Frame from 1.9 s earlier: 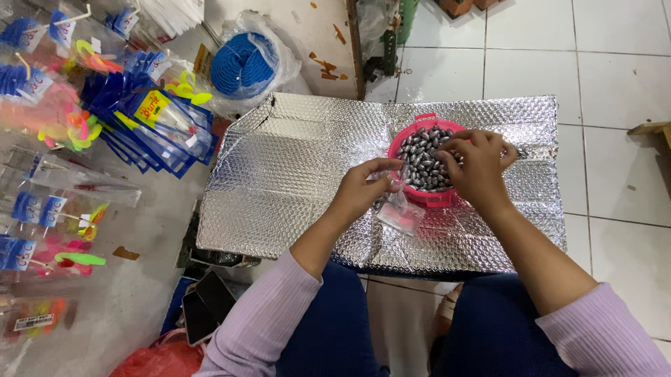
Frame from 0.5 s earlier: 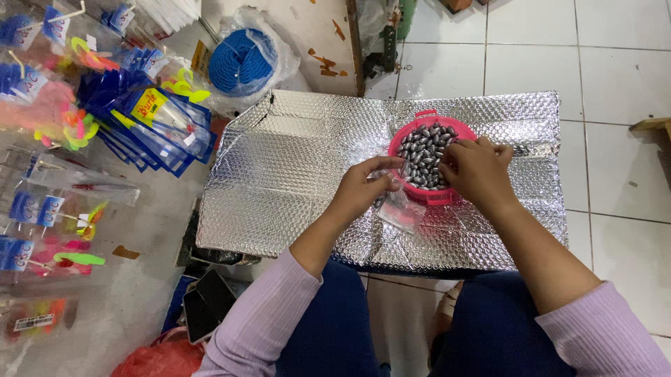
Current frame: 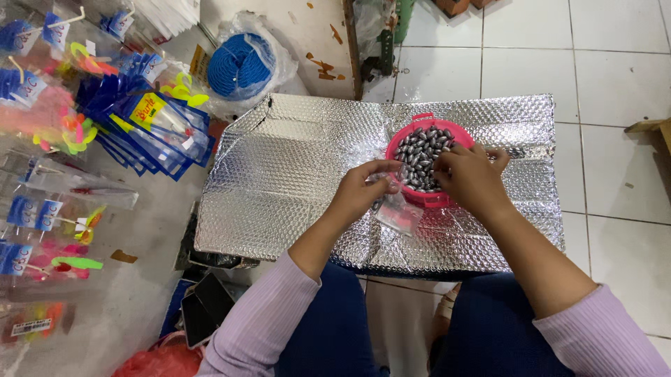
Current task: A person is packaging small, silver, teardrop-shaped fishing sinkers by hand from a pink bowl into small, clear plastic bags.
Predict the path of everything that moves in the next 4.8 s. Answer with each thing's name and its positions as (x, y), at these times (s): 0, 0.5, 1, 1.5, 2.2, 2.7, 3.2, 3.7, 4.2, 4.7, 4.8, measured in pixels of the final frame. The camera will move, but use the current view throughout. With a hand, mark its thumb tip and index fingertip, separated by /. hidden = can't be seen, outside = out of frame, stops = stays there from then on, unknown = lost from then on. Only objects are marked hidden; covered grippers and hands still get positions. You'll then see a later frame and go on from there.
small clear plastic bag: (393, 185) (395, 186) (396, 187) (397, 185) (395, 170) (387, 167) (386, 158) (387, 166) (395, 173) stops
left hand: (388, 180)/(400, 162) (388, 180)/(400, 162) (395, 184)/(405, 166) (395, 178)/(403, 158) (386, 164)/(388, 137) (381, 162)/(381, 135) (376, 159)/(375, 129) (383, 164)/(383, 132) (399, 176)/(401, 143) (392, 173)/(394, 143) (388, 171)/(392, 141)
right hand: (438, 175)/(441, 172) (449, 175)/(444, 170) (411, 175)/(407, 167) (407, 176)/(404, 169) (405, 200)/(404, 191) (436, 167)/(434, 155) (428, 180)/(423, 162) (432, 174)/(431, 169) (420, 159)/(416, 155) (433, 176)/(429, 153) (430, 177)/(429, 152)

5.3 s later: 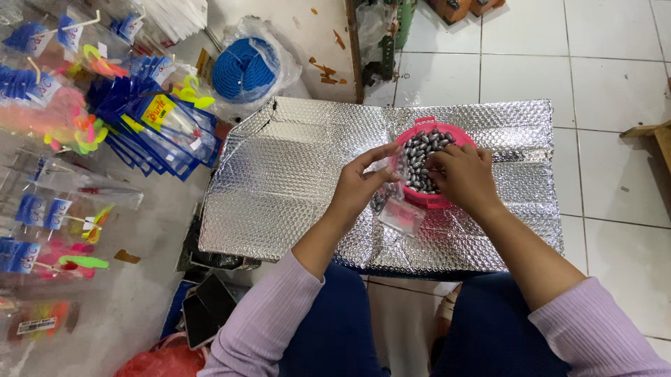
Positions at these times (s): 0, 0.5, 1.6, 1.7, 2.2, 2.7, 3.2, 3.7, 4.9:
small clear plastic bag: (394, 173) (397, 169) (400, 173) (393, 177) (362, 155) (350, 166) (371, 160) stops
small clear plastic bag: hidden hidden hidden hidden hidden hidden (391, 211) (396, 215) (409, 185)
left hand: (392, 171)/(397, 143) (401, 180)/(407, 152) (413, 214)/(409, 160) (426, 228)/(417, 186) (367, 154)/(382, 157) (349, 149)/(353, 142) (334, 148)/(317, 128) (342, 146)/(341, 121) (392, 183)/(398, 170)
right hand: (432, 177)/(431, 168) (419, 165)/(421, 155) (406, 175)/(410, 169) (405, 189)/(408, 175) (402, 182)/(401, 166) (402, 215)/(392, 208) (410, 251)/(399, 217) (413, 224)/(408, 218) (434, 170)/(429, 162)

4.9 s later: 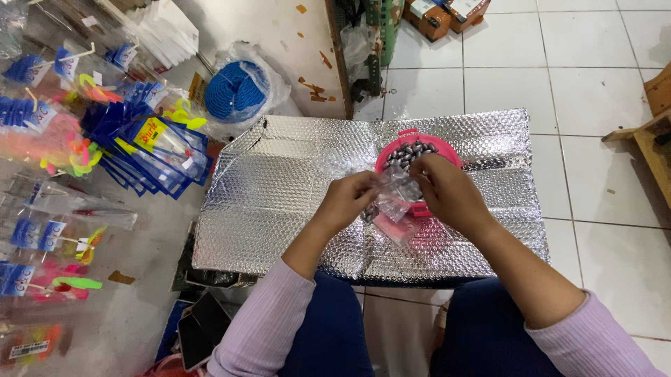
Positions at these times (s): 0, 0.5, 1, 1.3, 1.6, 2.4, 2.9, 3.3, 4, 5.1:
small clear plastic bag: (395, 196) (398, 180) (401, 170) (442, 154) (442, 156) (384, 178) (393, 180) (395, 182) (374, 198) (386, 215)
left hand: (379, 195)/(384, 182) (371, 186)/(378, 177) (372, 186)/(372, 181) (361, 211)/(365, 209) (372, 214)/(369, 205) (391, 196)/(377, 191) (389, 189)/(384, 186) (384, 192)/(394, 189) (368, 195)/(377, 201) (392, 209)/(390, 202)
right hand: (418, 180)/(412, 173) (425, 174)/(417, 172) (414, 180)/(411, 172) (472, 152)/(464, 143) (470, 151)/(460, 145) (391, 201)/(402, 191) (406, 185)/(417, 183) (401, 191)/(410, 193) (408, 198)/(408, 192) (394, 195)/(397, 187)

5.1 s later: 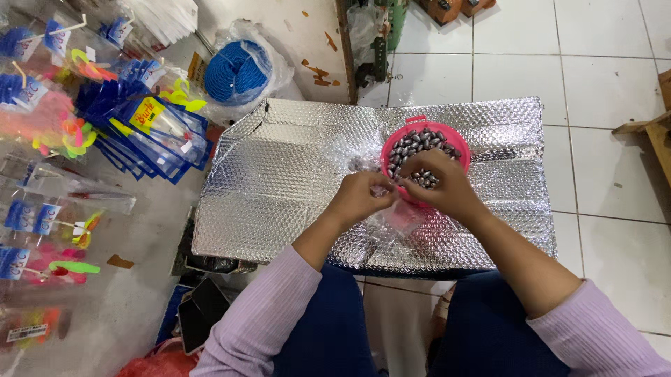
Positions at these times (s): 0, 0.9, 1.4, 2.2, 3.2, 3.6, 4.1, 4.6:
right hand: (401, 183)/(404, 175) (418, 180)/(414, 163) (422, 182)/(418, 171) (425, 173)/(420, 164) (426, 171)/(421, 167) (421, 175)/(417, 170) (412, 183)/(398, 175) (424, 174)/(418, 150)

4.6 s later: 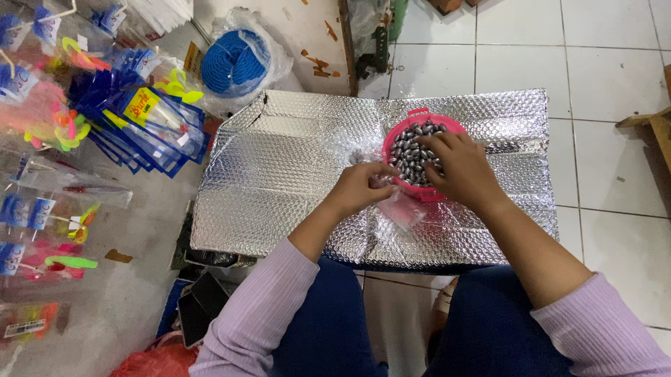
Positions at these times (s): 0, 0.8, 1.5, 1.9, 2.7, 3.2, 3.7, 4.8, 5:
right hand: (426, 167)/(420, 143) (430, 168)/(440, 160) (430, 163)/(434, 155) (407, 174)/(405, 163) (430, 172)/(431, 161) (430, 173)/(440, 171) (435, 173)/(439, 170) (435, 165)/(438, 160) (426, 152)/(423, 145)

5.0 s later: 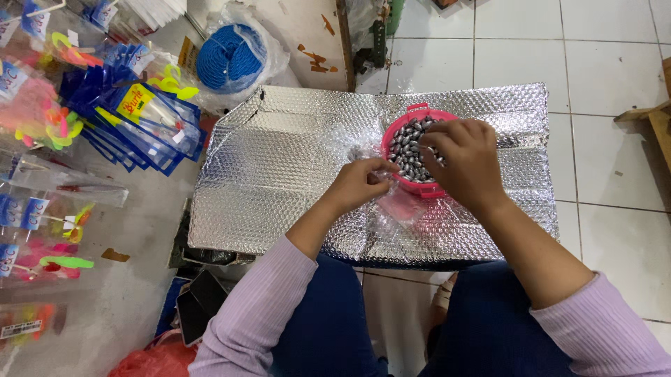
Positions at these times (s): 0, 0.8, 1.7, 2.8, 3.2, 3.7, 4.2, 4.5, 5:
small clear plastic bag: (392, 191) (390, 189) (386, 178) (391, 183) (385, 181) stops
left hand: (387, 188)/(395, 173) (390, 185)/(397, 171) (382, 172)/(395, 159) (385, 174)/(395, 161) stops
right hand: (425, 148)/(422, 140) (442, 143)/(439, 126) (432, 164)/(436, 161) (406, 165)/(406, 161) (424, 171)/(428, 165) (426, 175)/(431, 173) (413, 152)/(413, 146) (407, 166)/(403, 155) (426, 174)/(429, 172)

